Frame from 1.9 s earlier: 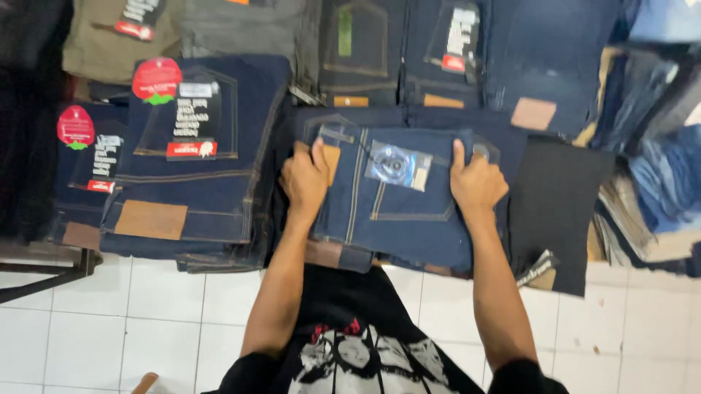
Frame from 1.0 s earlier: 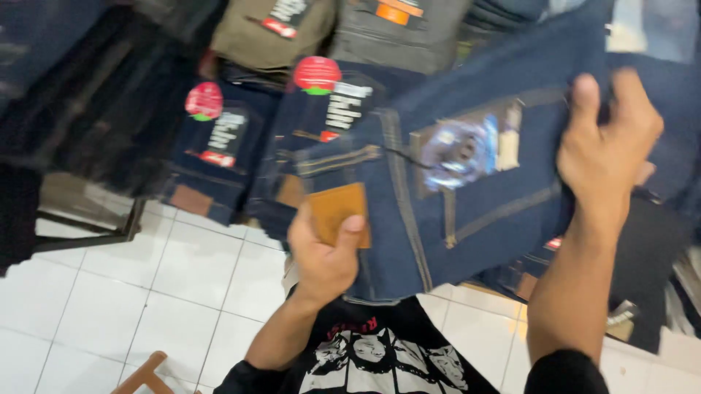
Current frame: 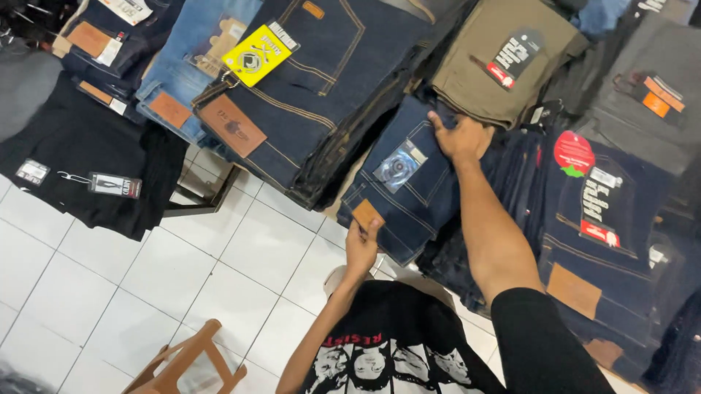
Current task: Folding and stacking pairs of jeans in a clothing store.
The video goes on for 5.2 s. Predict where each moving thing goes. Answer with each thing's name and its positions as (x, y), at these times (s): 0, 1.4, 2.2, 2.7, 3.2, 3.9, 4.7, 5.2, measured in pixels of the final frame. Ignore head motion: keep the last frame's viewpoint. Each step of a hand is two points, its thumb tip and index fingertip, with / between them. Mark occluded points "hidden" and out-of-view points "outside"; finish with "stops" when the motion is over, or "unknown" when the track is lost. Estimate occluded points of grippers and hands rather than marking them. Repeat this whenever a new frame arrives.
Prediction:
blue jeans with shiny blue tag: (407, 181) (438, 178) (453, 206) stops
dark navy jeans with strawberry tag: (600, 235) (600, 235) (600, 235) (631, 247) (601, 243) outside (602, 276) (650, 251)
left hand: (374, 222)/(368, 221) (392, 185)/(379, 173) (494, 257)/(499, 243) (577, 324)/(582, 300) (576, 291)/(555, 302) outside (646, 281)/(638, 254) outside/(678, 154)
right hand: (431, 117)/(451, 129) (440, 205)/(478, 201) (552, 302)/(616, 255) (604, 305)/(626, 281) (588, 331)/(613, 286) outside outside outside

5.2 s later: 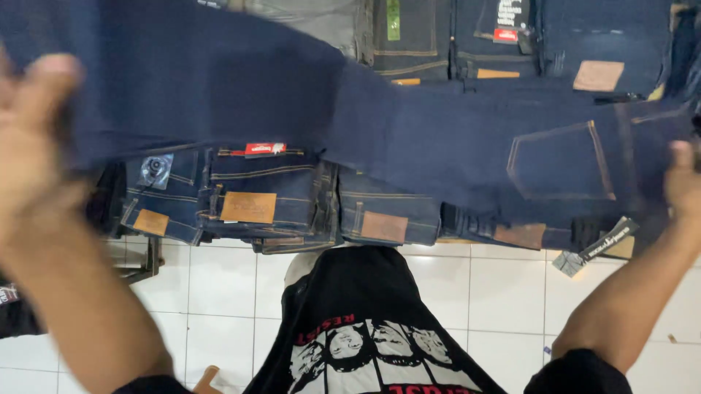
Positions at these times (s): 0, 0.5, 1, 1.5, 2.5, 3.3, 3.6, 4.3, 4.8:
dark navy jeans with strawberry tag: (372, 126) (383, 148) (356, 137) (359, 145) (351, 145) (336, 150) (337, 153) (425, 153) (369, 149)
left hand: (86, 86)/(89, 77) (134, 128)/(133, 134) (107, 131)/(110, 141) (101, 119)/(115, 143) (88, 129)/(94, 119) (58, 116)/(79, 108) (62, 111)/(83, 99) (217, 180)/(197, 156) (246, 116)/(201, 100)
right hand: (674, 144)/(683, 146) (378, 201)/(384, 174) (405, 167)/(399, 161) (379, 189)/(374, 169) (478, 143)/(518, 133) (169, 245)/(147, 164) (223, 194)/(218, 116) (315, 137)/(322, 115) (282, 205)/(263, 155)

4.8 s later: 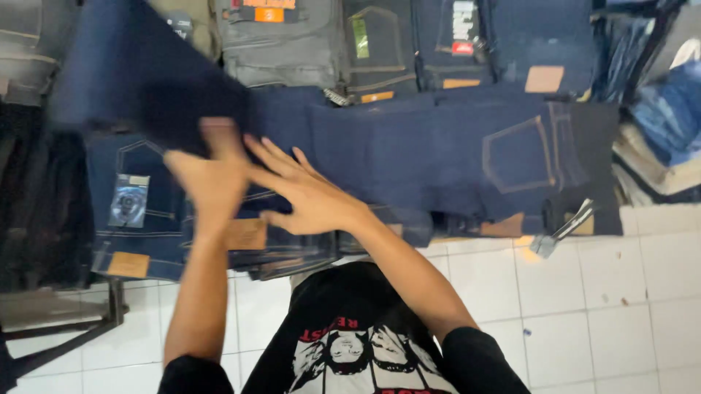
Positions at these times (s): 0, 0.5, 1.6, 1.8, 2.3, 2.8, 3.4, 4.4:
dark navy jeans with strawberry tag: (350, 148) (368, 166) (398, 168) (413, 164) (426, 158) (416, 152) (402, 157) (375, 175)
left hand: (228, 130)/(183, 121) (337, 153)/(308, 139) (545, 126)/(527, 136) (588, 128)/(558, 150) (616, 123)/(570, 135) (592, 117)/(567, 126) (578, 124)/(561, 129) (425, 122)/(411, 134)
right hand: (276, 211)/(250, 165) (541, 111)/(560, 122) (608, 119)/(610, 126) (635, 125)/(636, 136) (654, 119)/(661, 137) (670, 82)/(685, 116) (560, 124)/(595, 101) (539, 119)/(550, 131)

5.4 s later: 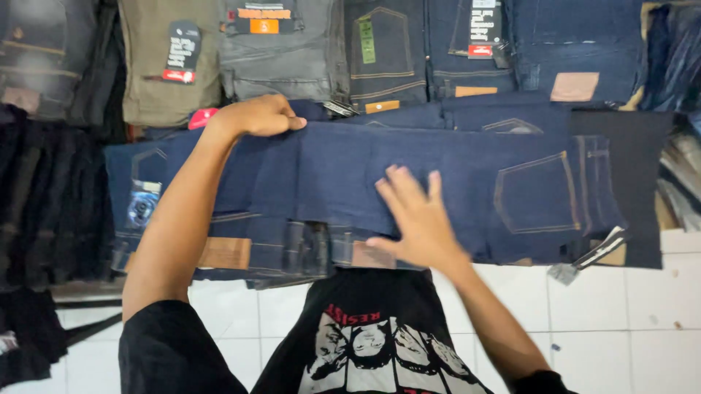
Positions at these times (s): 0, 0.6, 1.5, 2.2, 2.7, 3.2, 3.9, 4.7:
dark navy jeans with strawberry tag: (378, 186) (377, 172) (341, 171) (260, 175) (410, 173) (459, 178) (471, 194) (585, 184)
left hand: (299, 122)/(285, 135) (290, 119)/(278, 129) (143, 159)/(138, 162) (39, 150)/(42, 121) (316, 233)/(297, 174) (347, 191)/(311, 153) (338, 180)/(320, 180) (387, 203)/(382, 178)
right hand: (380, 228)/(390, 173) (388, 220)/(376, 180) (355, 203)/(324, 162) (202, 226)/(215, 134) (407, 180)/(430, 170) (458, 190)/(507, 174) (561, 201)/(605, 208) outside

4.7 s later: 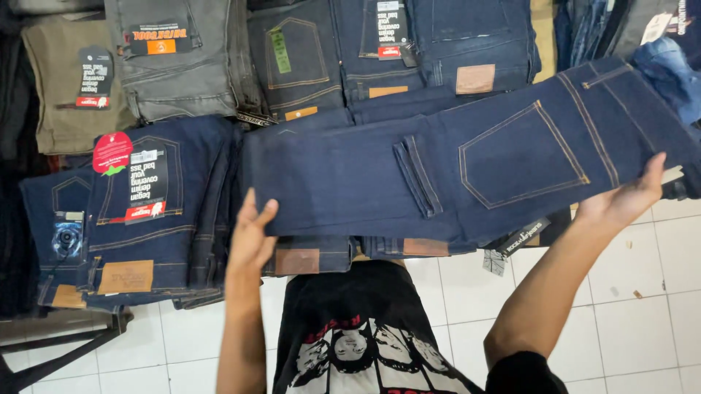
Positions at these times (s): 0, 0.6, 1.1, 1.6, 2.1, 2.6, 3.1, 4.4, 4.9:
dark navy jeans with strawberry tag: (455, 170) (344, 187) (344, 190) (348, 186) (341, 181) (349, 180) (128, 212) (95, 230) (92, 227)
left hand: (276, 205)/(274, 181) (262, 206)/(258, 185) (279, 182)/(265, 176) (261, 166)/(270, 184) (265, 145)/(249, 161) (285, 168)/(259, 166) (30, 290)/outside (77, 280)/(98, 286) (85, 286)/(59, 298)
right hand: (654, 158)/(649, 135) (280, 220)/(274, 213) (346, 174)/(359, 152) (392, 138)/(418, 132) (391, 137)/(409, 145) (401, 144)/(419, 152) (163, 62)/(177, 66) (68, 175)/(96, 150) (78, 164)/(96, 142)

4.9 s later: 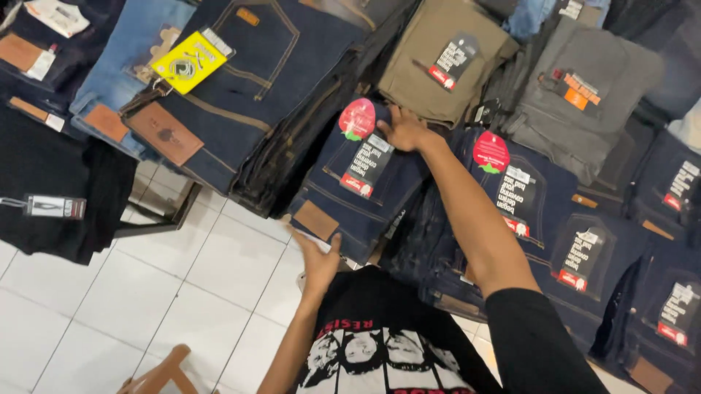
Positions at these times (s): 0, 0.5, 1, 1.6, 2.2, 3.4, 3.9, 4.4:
dark navy jeans with strawberry tag: (359, 181) (366, 178) (371, 176) (390, 179) stops
dark navy jeans with strawberry tag: (509, 213) (509, 213) (509, 213) (509, 213) (573, 219) (646, 281) (554, 281) (573, 295)
left hand: (340, 232)/(293, 221) (347, 159)/(324, 149) (336, 150)/(324, 145) (407, 214)/(405, 205) (501, 281)/(508, 261) (628, 305)/(616, 293) (534, 210)/(531, 190) (593, 288)/(576, 265)
right hand: (379, 121)/(391, 110) (380, 191)/(410, 183) (401, 184)/(419, 175) (413, 282)/(448, 231) (581, 271)/(595, 252) outside outside (671, 300)/(687, 329)

